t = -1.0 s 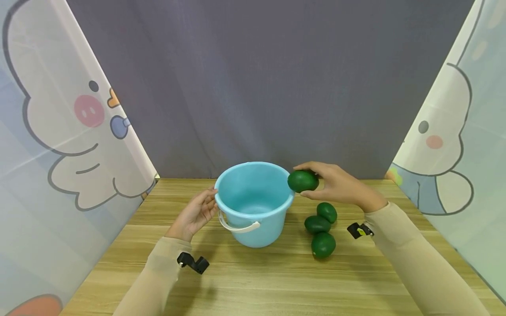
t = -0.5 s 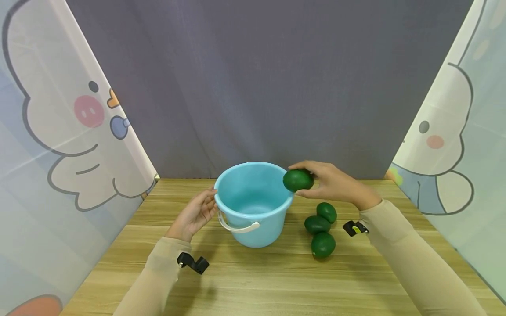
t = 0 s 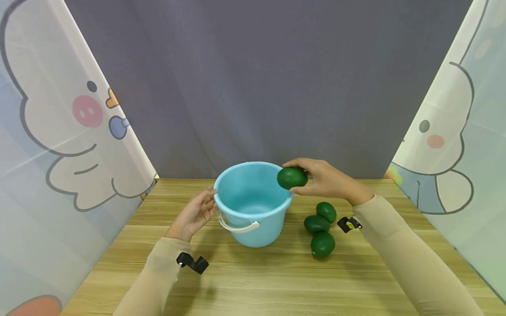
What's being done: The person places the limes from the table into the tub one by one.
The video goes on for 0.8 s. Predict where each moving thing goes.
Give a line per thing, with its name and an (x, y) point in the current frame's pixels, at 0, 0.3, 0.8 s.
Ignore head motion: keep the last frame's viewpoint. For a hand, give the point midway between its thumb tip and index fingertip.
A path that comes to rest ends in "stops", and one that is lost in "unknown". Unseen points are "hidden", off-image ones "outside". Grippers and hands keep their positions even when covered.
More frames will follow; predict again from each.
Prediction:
right hand: (288, 181) (285, 181) (278, 181)

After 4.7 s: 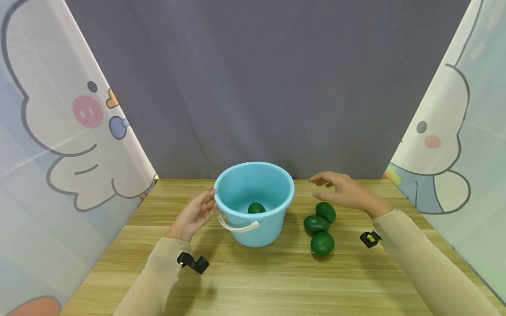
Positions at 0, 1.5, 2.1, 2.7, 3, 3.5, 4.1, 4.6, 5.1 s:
right hand: (314, 190) (324, 205) stops

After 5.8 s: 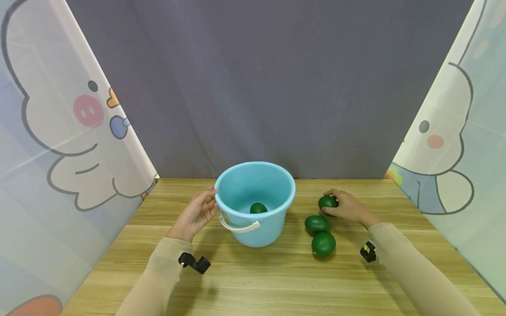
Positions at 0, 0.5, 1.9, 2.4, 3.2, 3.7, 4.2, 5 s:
green lime: (328, 205) (329, 202) (327, 195) (323, 193) (320, 189) (318, 187) (316, 185) (313, 179)
right hand: (326, 204) (328, 201) (325, 195) (322, 193) (318, 188) (317, 187) (314, 184) (311, 179)

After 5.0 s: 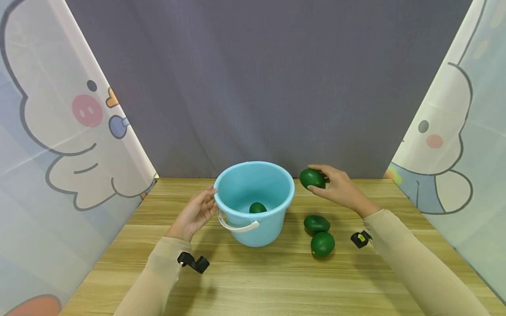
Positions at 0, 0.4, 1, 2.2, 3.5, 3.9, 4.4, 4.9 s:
green lime: (312, 179) (311, 177) (308, 174) (298, 171) (285, 176) (282, 177) (279, 179) (276, 179)
right hand: (311, 179) (310, 177) (306, 174) (295, 171) (281, 176) (278, 177) (275, 178) (271, 179)

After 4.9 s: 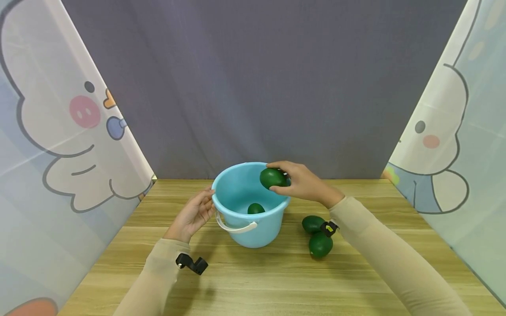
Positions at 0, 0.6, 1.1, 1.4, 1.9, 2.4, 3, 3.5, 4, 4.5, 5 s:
green lime: (274, 179) (254, 210) stops
right hand: (270, 180) (269, 180) (274, 180) (280, 181) (288, 183) (296, 187) (301, 192) (305, 201) (310, 212) (311, 221) (312, 226)

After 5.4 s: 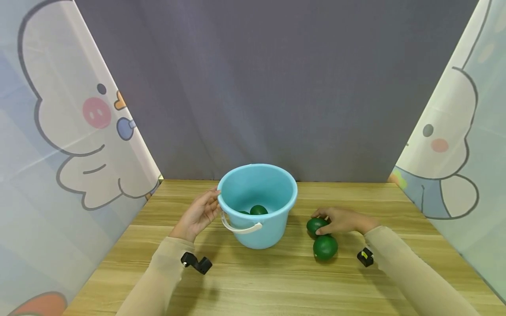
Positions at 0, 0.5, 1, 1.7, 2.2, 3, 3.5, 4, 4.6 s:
green lime: (319, 227) (319, 223) (319, 220) (319, 213) (318, 208) (319, 203) (318, 200) (319, 196) (318, 191)
right hand: (316, 229) (317, 225) (318, 223) (316, 215) (316, 209) (317, 204) (317, 201) (317, 198) (316, 193)

